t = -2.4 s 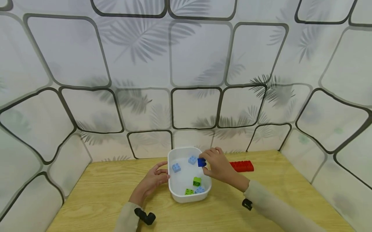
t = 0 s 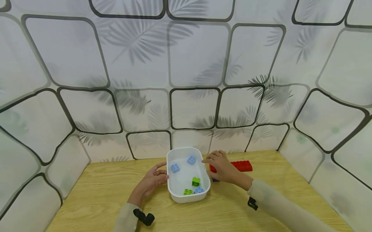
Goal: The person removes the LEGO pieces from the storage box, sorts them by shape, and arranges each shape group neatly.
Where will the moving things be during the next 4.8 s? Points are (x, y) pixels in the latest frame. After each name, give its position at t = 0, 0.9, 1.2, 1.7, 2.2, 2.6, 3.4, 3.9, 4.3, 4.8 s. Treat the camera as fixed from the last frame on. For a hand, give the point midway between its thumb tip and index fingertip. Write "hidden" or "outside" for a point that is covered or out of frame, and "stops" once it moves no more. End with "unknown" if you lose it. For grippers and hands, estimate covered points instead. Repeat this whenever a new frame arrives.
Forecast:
lime green square brick: (196, 182) (196, 182) (194, 182) (193, 182) (193, 182) (193, 181) (197, 169) (212, 163) (222, 168) (226, 174)
right hand: (204, 166) (195, 178) (193, 179) (192, 180) (192, 181) (191, 181) (196, 170) (211, 164) (220, 169) (224, 175)

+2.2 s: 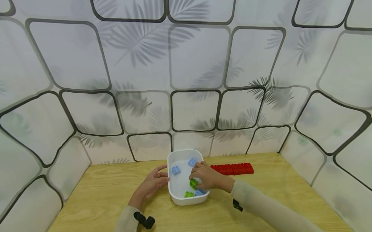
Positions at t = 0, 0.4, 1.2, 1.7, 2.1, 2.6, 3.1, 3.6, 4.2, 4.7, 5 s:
lime green square brick: (194, 184) (193, 183) (198, 171) (213, 165) (223, 170) (227, 176) stops
right hand: (193, 183) (192, 183) (197, 172) (212, 166) (221, 171) (225, 177) (223, 178) (221, 178) (221, 179) (220, 178) (218, 175)

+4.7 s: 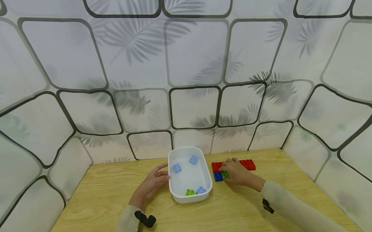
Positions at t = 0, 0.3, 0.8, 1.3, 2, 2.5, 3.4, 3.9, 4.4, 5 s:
light blue square brick: (177, 168) (177, 168) (177, 168) (177, 168) (177, 168) (177, 168) (180, 174) (181, 170) (196, 158) (215, 157)
right hand: (222, 176) (219, 173) (199, 164) (183, 165) (178, 168) (178, 168) (181, 174) (182, 170) (191, 159) (216, 158)

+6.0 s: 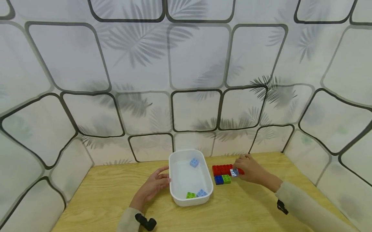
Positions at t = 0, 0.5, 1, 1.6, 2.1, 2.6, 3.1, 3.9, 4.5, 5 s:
right hand: (235, 173) (235, 177) (235, 177) (234, 175) (221, 166) (203, 161) (195, 162) (193, 163) stops

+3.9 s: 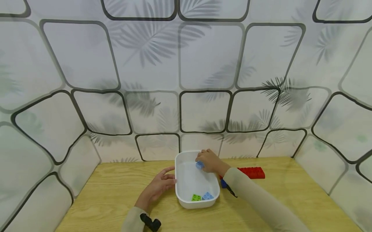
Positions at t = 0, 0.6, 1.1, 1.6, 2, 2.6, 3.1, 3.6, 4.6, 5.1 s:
light blue square brick: (200, 165) (199, 166) (199, 166) (198, 166) (198, 165) (215, 163) (235, 168) (249, 175) (250, 181) (250, 181)
right hand: (199, 165) (200, 165) (199, 166) (197, 166) (196, 165) (213, 163) (233, 167) (246, 175) (246, 181) (246, 181)

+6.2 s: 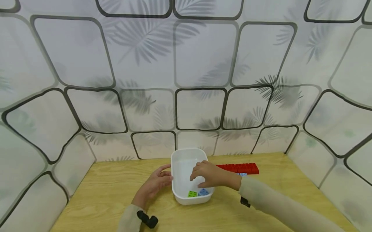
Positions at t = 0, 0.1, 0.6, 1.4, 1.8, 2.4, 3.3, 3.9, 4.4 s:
lime green square brick: (192, 194) (192, 194) (189, 193) (189, 189) (192, 182) (207, 168) (242, 167) (252, 172) (253, 175)
right hand: (194, 184) (192, 188) (189, 193) (190, 189) (193, 181) (207, 168) (243, 167) (253, 173) (254, 176)

